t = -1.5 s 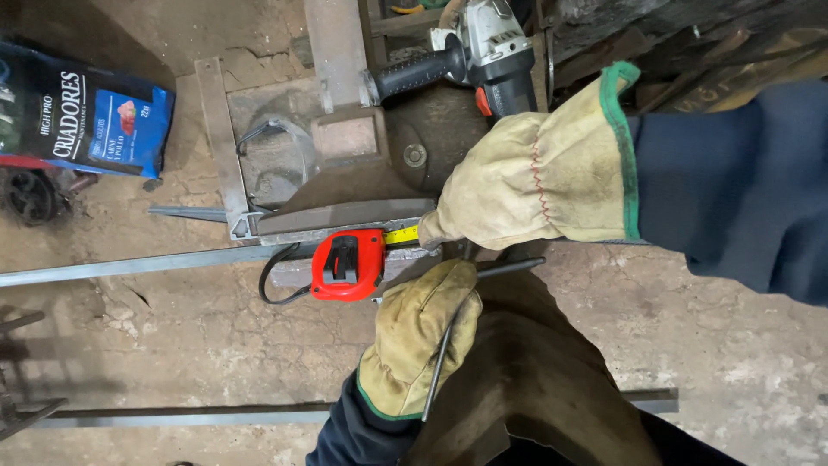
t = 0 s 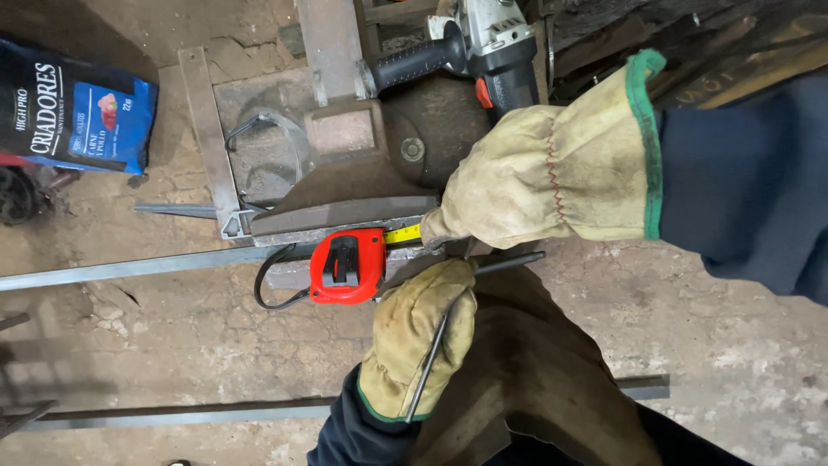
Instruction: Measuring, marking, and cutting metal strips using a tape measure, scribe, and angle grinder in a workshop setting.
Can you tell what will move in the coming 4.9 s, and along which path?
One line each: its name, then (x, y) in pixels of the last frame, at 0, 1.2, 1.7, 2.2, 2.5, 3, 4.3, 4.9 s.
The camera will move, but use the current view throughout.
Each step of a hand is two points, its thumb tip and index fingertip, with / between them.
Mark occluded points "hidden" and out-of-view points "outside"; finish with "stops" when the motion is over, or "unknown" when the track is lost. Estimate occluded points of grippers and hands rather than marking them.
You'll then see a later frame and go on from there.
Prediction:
red tape measure: (347, 265) (330, 286) (398, 352) (468, 420) outside outside (34, 382) (175, 284)
thin metal scribe: (428, 362) (334, 347) (370, 398) (453, 462) outside outside (141, 332) (237, 257)
metal try square: (210, 140) (210, 140) (210, 140) (210, 140) (210, 140) (210, 140) (276, 306) (513, 384)
left hand: (467, 296)/(462, 275) (415, 354)/(372, 322) (405, 372)/(385, 392) (478, 460)/(473, 451) outside/(479, 457) outside (162, 326)/(137, 305) (256, 267)/(249, 243)
right hand: (467, 96)/(483, 72) (459, 187)/(444, 146) (648, 274)/(659, 211) (793, 323)/(820, 310) (654, 374)/(674, 379) (424, 433)/(430, 419) (275, 374)/(258, 344) (503, 426)/(502, 410)

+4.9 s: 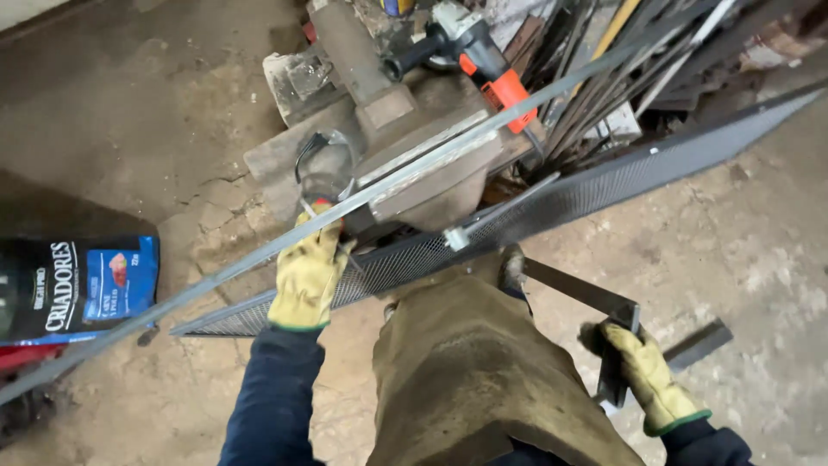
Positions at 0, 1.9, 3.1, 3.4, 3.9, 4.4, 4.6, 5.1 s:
thin metal scribe: (331, 237) (499, 162) (499, 155) (506, 151) hidden hidden hidden hidden
metal try square: (595, 298) (496, 66) (496, 59) (497, 57) (499, 55) (507, 53) (509, 46) (405, 241)
left hand: (348, 243)/(339, 219) (504, 193)/(505, 190) (468, 185)/(519, 130) (487, 182)/(524, 120) (492, 163)/(529, 121) (534, 177)/(552, 177) (533, 197)/(529, 185) (516, 308)/(504, 297)
right hand: (610, 331)/(600, 325) (572, 123)/(514, 103) (579, 139)/(509, 108) (576, 136)/(510, 105) (575, 125)/(511, 95) (579, 137)/(518, 100) (578, 130)/(527, 96) (529, 311)/(492, 282)

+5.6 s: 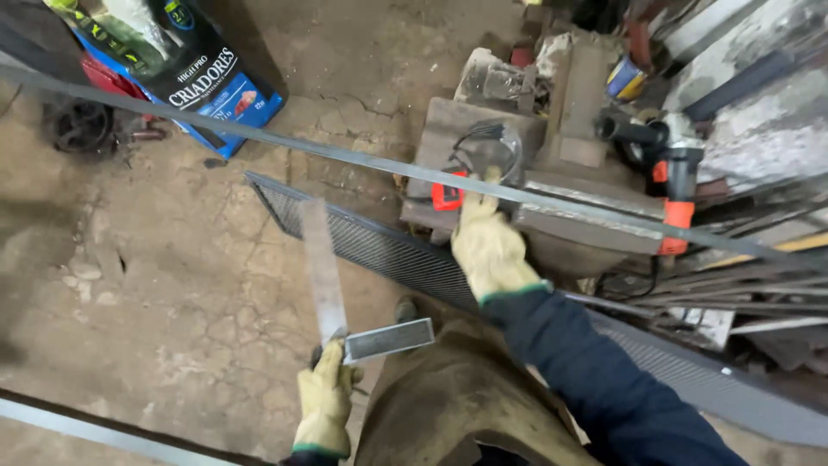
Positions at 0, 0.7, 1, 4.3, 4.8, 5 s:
metal try square: (329, 291) (430, 150) (440, 157) stops
clear safety glasses: (492, 149) (514, 263) (523, 276) hidden hidden hidden
left hand: (336, 346)/(344, 338) (408, 201)/(403, 210) (432, 205)/(416, 198) unknown
right hand: (463, 229)/(475, 186) (472, 333)/(473, 306) (500, 369)/(502, 338) unknown

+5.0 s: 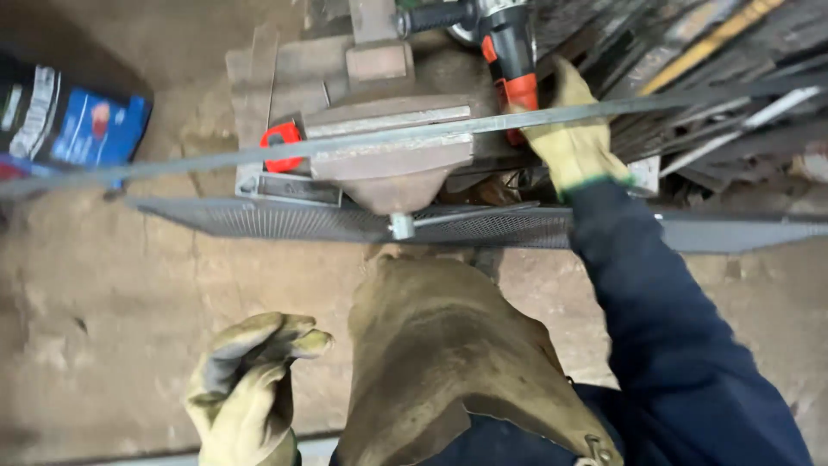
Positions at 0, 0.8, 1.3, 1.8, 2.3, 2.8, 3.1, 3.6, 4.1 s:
orange and black angle grinder: (510, 52) (605, 160) (604, 213) (457, 333) (501, 305) (505, 268) (510, 243) (528, 201) (523, 210)
flat steel strip piece: (673, 100) (673, 100) (673, 100) (673, 100) (673, 100) (673, 100) (616, 124) (615, 144) (616, 146)
left hand: (270, 373)/(268, 329) (484, 389)/(475, 358) (490, 411)/(481, 383) (553, 408)/(535, 346) (569, 399)/(534, 337) (564, 303)/(551, 267) (567, 250)/(540, 238) (565, 217)/(580, 208) (570, 221)/(560, 220)
right hand: (513, 108)/(562, 63) (608, 187)/(604, 180) (585, 251)/(607, 224) (560, 458)/(580, 392) outside/(528, 419) (716, 378)/(654, 303) (621, 124)/(657, 101) (631, 138)/(654, 128) (626, 138)/(639, 142)

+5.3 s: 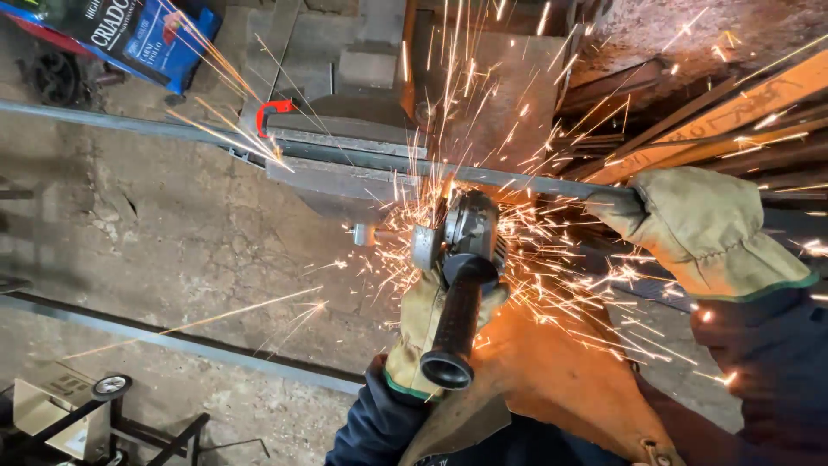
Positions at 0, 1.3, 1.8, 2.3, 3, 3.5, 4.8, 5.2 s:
orange and black angle grinder: (468, 246) (470, 245) (468, 243) (467, 244) (471, 237) (478, 223) (403, 330) (405, 317)
flat steel strip piece: (621, 195) (623, 197) (619, 198) (622, 199) (630, 203) (638, 187) (656, 285) (658, 293)
left hand: (498, 298)/(484, 259) (461, 271)/(474, 255) (508, 290)/(489, 253) (431, 254)/(465, 237) (448, 251)/(466, 243) (512, 264)/(491, 225) (361, 315)/(409, 295) (374, 301)/(398, 307)
right hand: (601, 207)/(656, 203) (604, 235)/(614, 209) (622, 225)/(647, 201) (612, 211)/(642, 191) (601, 216)/(649, 213) (607, 206)/(657, 205) (623, 307)/(677, 294) (619, 311)/(644, 274)

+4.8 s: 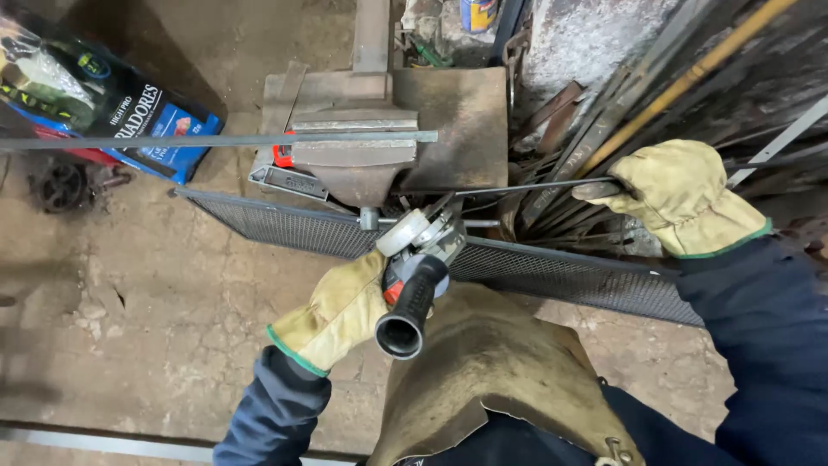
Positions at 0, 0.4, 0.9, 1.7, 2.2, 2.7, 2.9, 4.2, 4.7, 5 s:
orange and black angle grinder: (417, 261) (416, 261) (429, 270) (451, 254) (473, 241) (480, 236) (482, 236) (450, 257) (428, 254) (429, 252)
flat steel strip piece: (608, 181) (607, 175) (608, 177) (601, 157) (597, 161) (593, 166) (593, 164) (636, 18) hidden hidden
left hand: (381, 246)/(418, 234) (389, 248)/(410, 254) (435, 307)/(434, 272) (446, 280)/(458, 265) (467, 260)/(483, 258) (467, 257)/(492, 259) (455, 255)/(499, 255) (480, 285)/(462, 264) (440, 320)/(429, 303) unknown
right hand: (590, 204)/(627, 189) (585, 197)/(596, 174) (603, 188)/(618, 182) (591, 175)/(634, 154) (588, 182)/(609, 163) (578, 188)/(609, 181) (580, 188)/(598, 184) (622, 80)/(655, 8) (743, 31)/outside (806, 109)/outside

